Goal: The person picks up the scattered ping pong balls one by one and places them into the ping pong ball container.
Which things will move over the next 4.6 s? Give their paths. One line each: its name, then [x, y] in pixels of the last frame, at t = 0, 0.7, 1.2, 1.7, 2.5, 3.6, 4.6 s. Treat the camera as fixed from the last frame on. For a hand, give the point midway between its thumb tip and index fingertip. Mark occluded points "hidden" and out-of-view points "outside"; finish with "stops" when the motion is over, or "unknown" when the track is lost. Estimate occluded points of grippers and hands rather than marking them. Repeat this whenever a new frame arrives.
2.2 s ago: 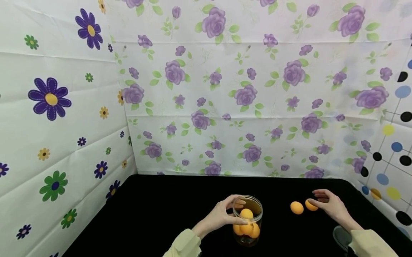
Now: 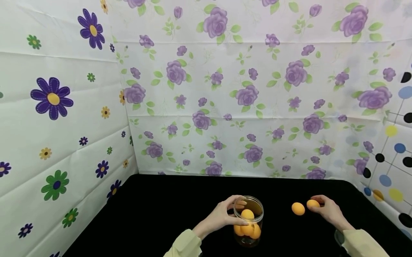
orange ping pong ball: [313, 206] [313, 204] [312, 202] [304, 198] [288, 193] [276, 188] [267, 186]
right hand: [305, 201] [305, 199] [304, 198] [296, 194] [282, 187] [270, 183] [262, 182]

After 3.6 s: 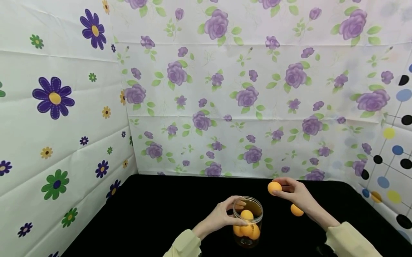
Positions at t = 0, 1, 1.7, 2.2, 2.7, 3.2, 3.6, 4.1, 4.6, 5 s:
orange ping pong ball: [275, 188] [266, 187] [258, 188] [253, 189] [249, 191] [240, 212] stops
right hand: [269, 184] [261, 183] [253, 183] [248, 185] [245, 187] [244, 187] [246, 186] [254, 184] [265, 185] [270, 186]

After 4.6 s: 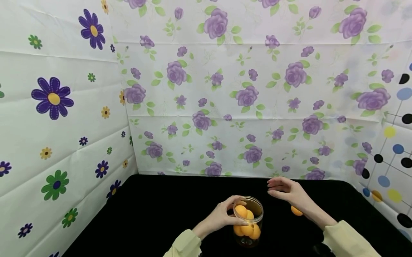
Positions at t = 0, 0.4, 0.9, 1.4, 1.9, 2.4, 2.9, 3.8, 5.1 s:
right hand: [265, 185] [270, 186] [277, 187] [283, 188] [288, 190] [290, 192] [292, 194] [293, 198] [290, 202]

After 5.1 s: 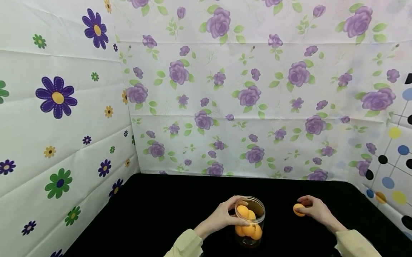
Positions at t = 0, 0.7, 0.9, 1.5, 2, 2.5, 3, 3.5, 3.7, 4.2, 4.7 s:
orange ping pong ball: [299, 210] [299, 210] [299, 209] [295, 205] [290, 201] [284, 197] [279, 194] [273, 193] [271, 193] [266, 194] [262, 197]
right hand: [293, 203] [291, 205] [292, 205] [288, 201] [283, 196] [277, 191] [273, 189] [268, 188] [266, 188] [261, 189] [256, 191]

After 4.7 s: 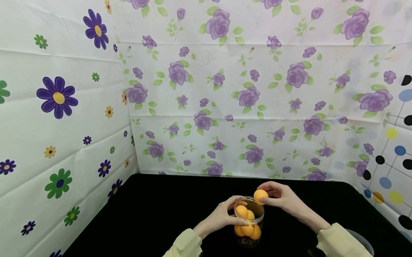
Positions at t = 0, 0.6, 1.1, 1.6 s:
orange ping pong ball: [261, 196] [258, 199] [255, 214] [255, 214]

